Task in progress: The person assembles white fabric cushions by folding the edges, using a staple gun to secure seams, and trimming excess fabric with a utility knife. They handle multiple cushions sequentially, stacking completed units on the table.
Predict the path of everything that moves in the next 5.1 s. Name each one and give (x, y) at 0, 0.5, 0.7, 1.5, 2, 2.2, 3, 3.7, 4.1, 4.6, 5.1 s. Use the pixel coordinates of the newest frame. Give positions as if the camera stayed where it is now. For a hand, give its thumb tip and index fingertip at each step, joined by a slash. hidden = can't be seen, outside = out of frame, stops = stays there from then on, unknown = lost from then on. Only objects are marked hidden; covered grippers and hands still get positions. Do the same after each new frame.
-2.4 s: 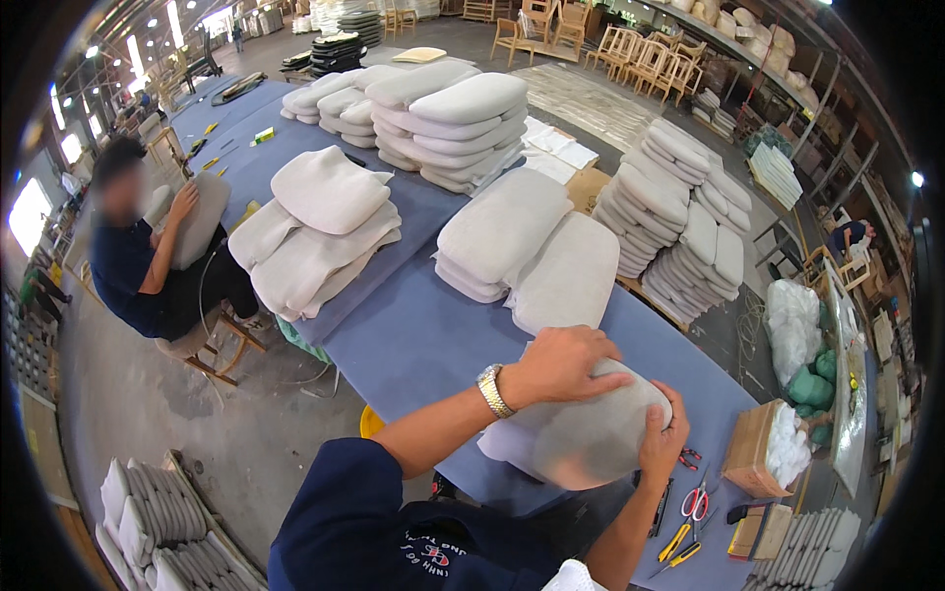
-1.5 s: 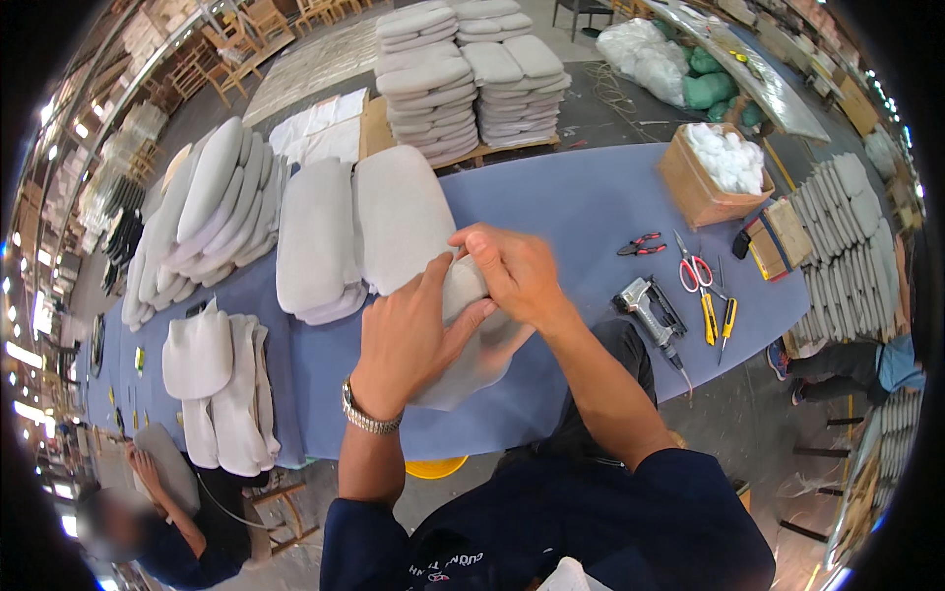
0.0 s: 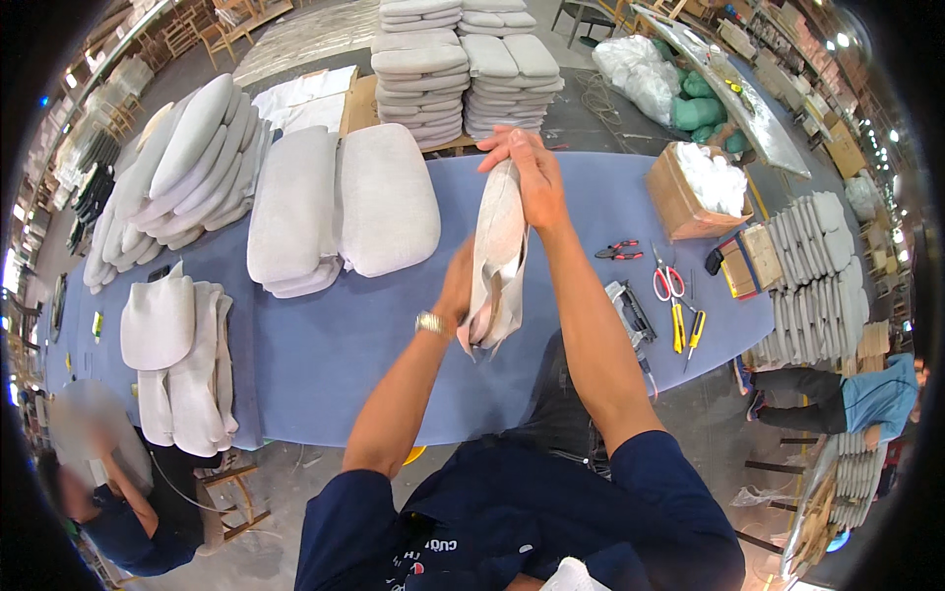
light grey fabric-covered cushion: (499, 254) (542, 249) (519, 258) (530, 327) (545, 329) (547, 330) (564, 330) (558, 330) (530, 328) stops
left hand: (490, 249)/(496, 232) (531, 317)/(512, 266) (491, 311)/(486, 300) (514, 299)/(510, 317) (532, 302)/(525, 319) (535, 303)/(524, 324) (573, 327)/(560, 315) (548, 218)/(555, 244) (522, 223)/(516, 219) (487, 247)/(499, 243) (494, 268)/(503, 263)
right hand: (516, 136)/(484, 163) (575, 151)/(539, 177) (556, 153)/(526, 185) (534, 266)/(545, 231) (560, 232)/(559, 216) (562, 234)/(556, 219) (581, 229)/(577, 234) (568, 228)/(562, 236) (528, 223)/(525, 232) (509, 228)/(509, 237) (519, 242)/(518, 251)

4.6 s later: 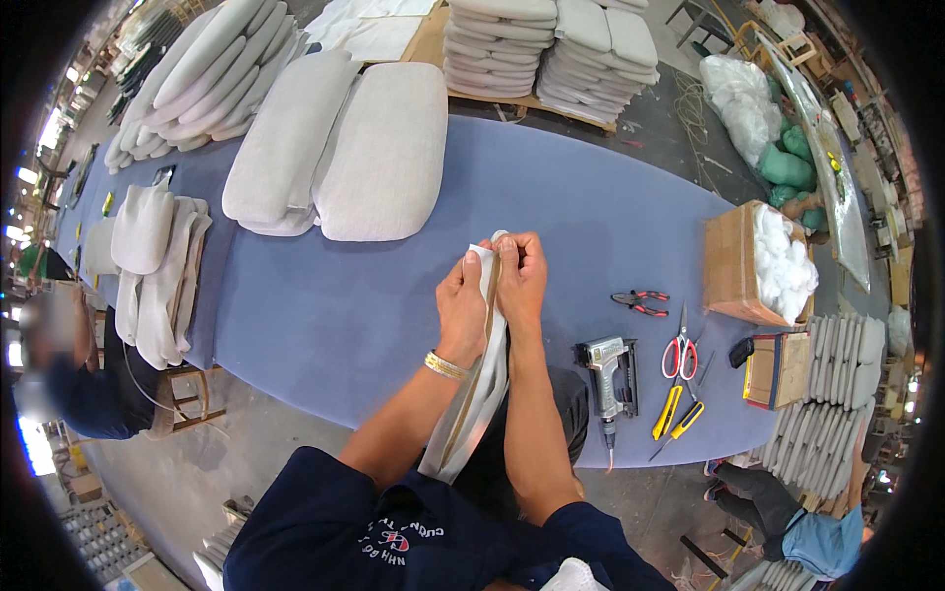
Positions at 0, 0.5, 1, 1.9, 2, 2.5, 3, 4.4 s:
light grey fabric-covered cushion: (475, 369) (472, 369) (507, 366) (545, 371) (546, 370) (556, 357) stops
silver pneumatic staple gun: (608, 377) (608, 377) (608, 377) (620, 374) (621, 373) (672, 362) (645, 352) (644, 343)
left hand: (469, 251)/(490, 248) (465, 282)/(484, 276) (538, 250)/(556, 242) (587, 310)/(603, 268) (586, 310)/(602, 267) (589, 316)/(605, 264) (590, 332)/(613, 270) (627, 281)/(604, 309)
right hand: (507, 236)/(503, 246) (508, 261)/(504, 270) (564, 284)/(559, 292) (590, 392)/(620, 374) (589, 392)/(620, 373) (648, 370)/(668, 339) (635, 364)/(640, 309) (640, 360)/(631, 298)

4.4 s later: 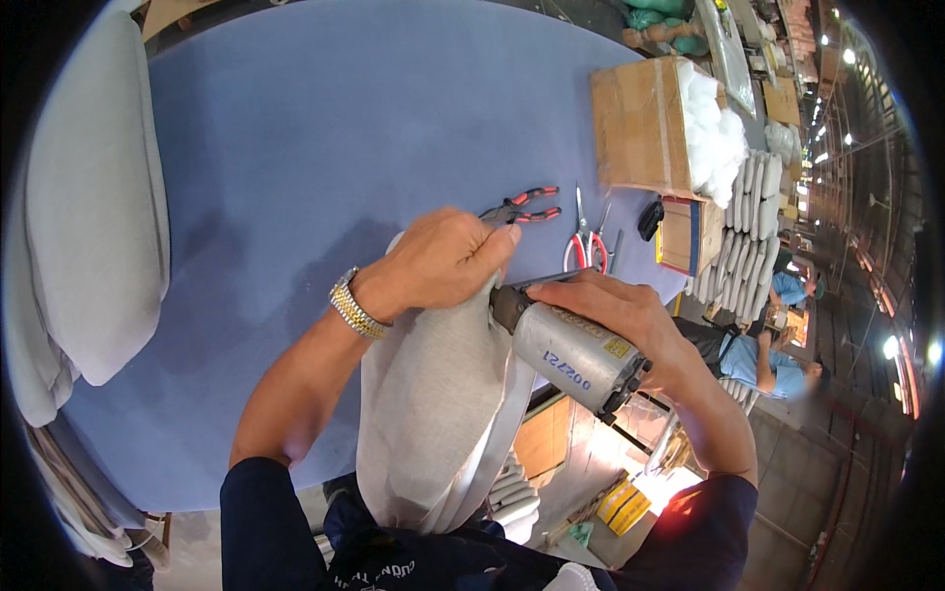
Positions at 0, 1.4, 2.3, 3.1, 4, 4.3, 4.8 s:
light grey fabric-covered cushion: (440, 387) (440, 407) (363, 431) outside (204, 535) (191, 508) (202, 547)
silver pneumatic staple gun: (569, 349) (539, 317) (516, 361) stops
left hand: (513, 235)/(481, 274) (499, 203)/(486, 245) (387, 289)/(357, 226) outside unknown
right hand: (568, 375)/(536, 287) (543, 359)/(522, 274) (485, 377)/(497, 357) outside/(352, 568) unknown

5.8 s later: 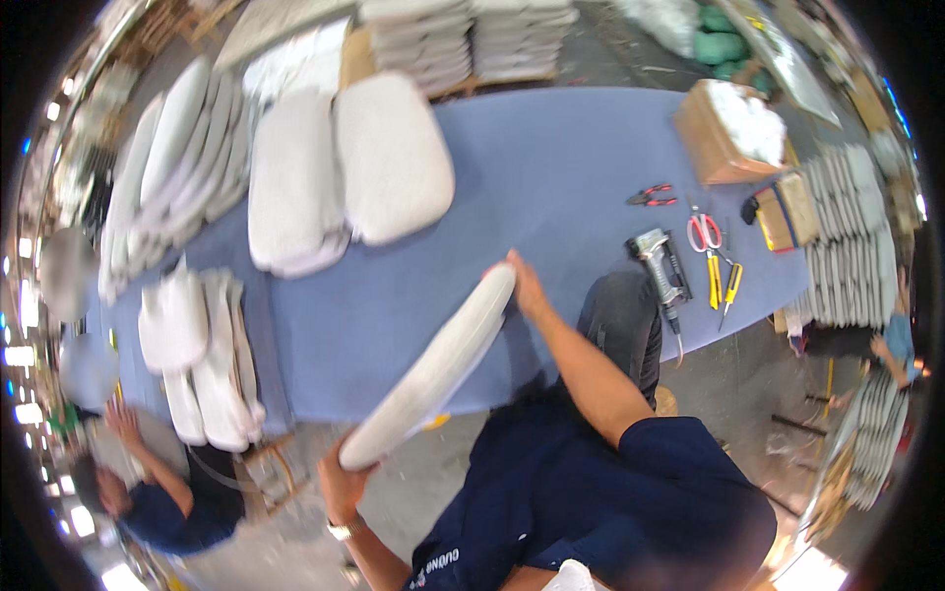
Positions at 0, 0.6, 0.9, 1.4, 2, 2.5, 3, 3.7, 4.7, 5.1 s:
light grey fabric-covered cushion: (433, 369) (557, 242) (533, 303) (513, 272) (506, 275) (509, 268) (513, 266) (492, 272) (448, 286) (500, 247)
left hand: (383, 463)/(354, 436) (486, 323)/(459, 273) (541, 216)/(532, 135) (494, 146)/(473, 120) (469, 138)/(471, 124) (470, 137)/(473, 129) (469, 128)/(466, 134) (455, 123)/(470, 139) (361, 126)/(415, 161) (438, 235)/(469, 225)
right hand: (510, 253)/(488, 277) (575, 89)/(589, 131) (510, 196)/(511, 172) (490, 135)/(490, 126) (479, 137)/(493, 139) (487, 131)/(493, 134) (494, 132)/(496, 130) (530, 259)/(538, 189) (503, 299)/(500, 296) (569, 281)/(552, 284)

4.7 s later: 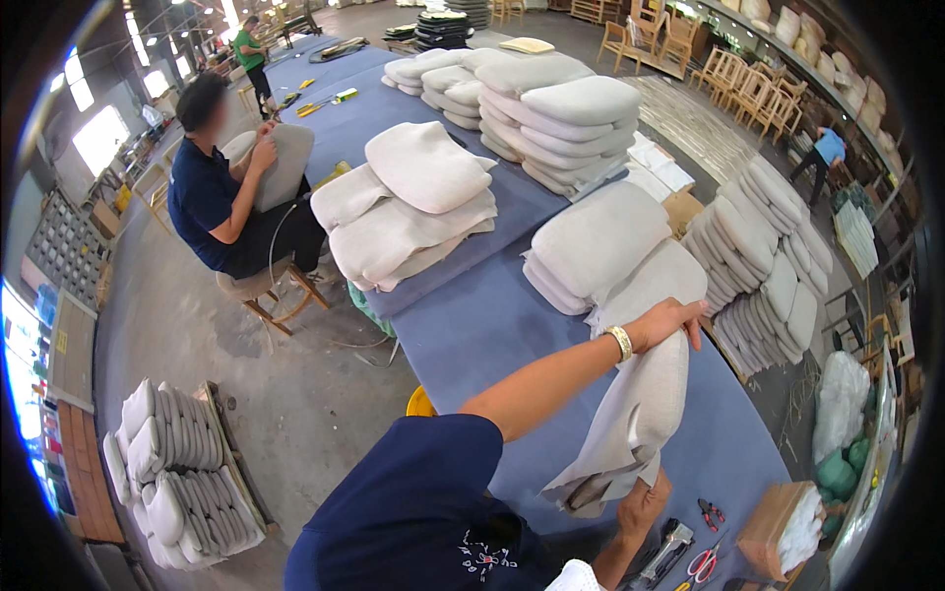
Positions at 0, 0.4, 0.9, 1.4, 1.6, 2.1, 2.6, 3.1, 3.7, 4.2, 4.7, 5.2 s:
light grey fabric-covered cushion: (628, 421) (645, 436) (634, 495) (624, 519) (631, 519) (640, 528) (640, 530) (643, 530) (676, 531) (678, 520) stops
left hand: (708, 300)/(694, 348) (623, 385)/(632, 401) (628, 483)/(627, 502) (624, 501)/(624, 495) (659, 498)/(661, 489) (698, 504)/(714, 502) (704, 504)/(711, 504) (706, 506)/(707, 503) (711, 503)/(706, 511) (701, 501)/(695, 509) (726, 495)/(723, 498) (704, 501)/(716, 500)
right hand: (646, 464)/(635, 460) (663, 496)/(648, 487) (715, 501)/(705, 488) (690, 505)/(675, 502) (691, 508)/(674, 504) (707, 504)/(692, 505) (707, 509)/(688, 512) (710, 507)/(692, 505) (704, 510)/(690, 526) (685, 516)/(682, 525) (693, 504)/(682, 515) (689, 507)/(677, 515)

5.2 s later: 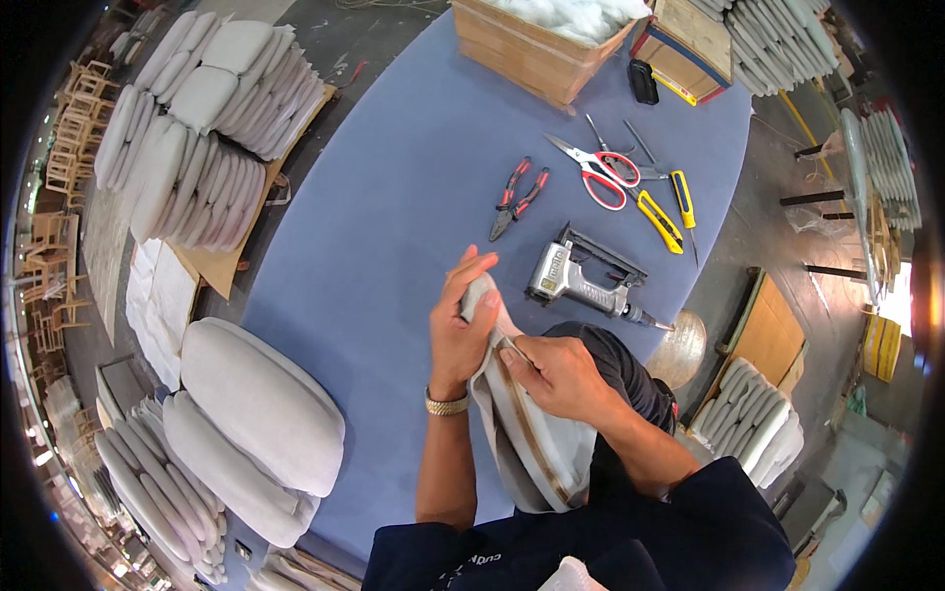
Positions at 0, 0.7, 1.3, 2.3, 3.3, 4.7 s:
light grey fabric-covered cushion: (520, 406) (512, 382) (500, 378) (485, 373) (502, 393) (541, 483)
silver pneumatic staple gun: (585, 278) (585, 260) (573, 318) (549, 303) (541, 305) (712, 427)
left hand: (494, 295)/(491, 259) (500, 305)/(482, 256) (502, 311)/(485, 258) (469, 218)/(501, 269) (455, 237)/(500, 267) (644, 461)/(627, 403)
right hand: (505, 360)/(521, 366) (590, 295)/(582, 240) (572, 343)/(534, 278) (539, 342)/(508, 267) (540, 328)/(501, 273) (741, 438)/(724, 389)

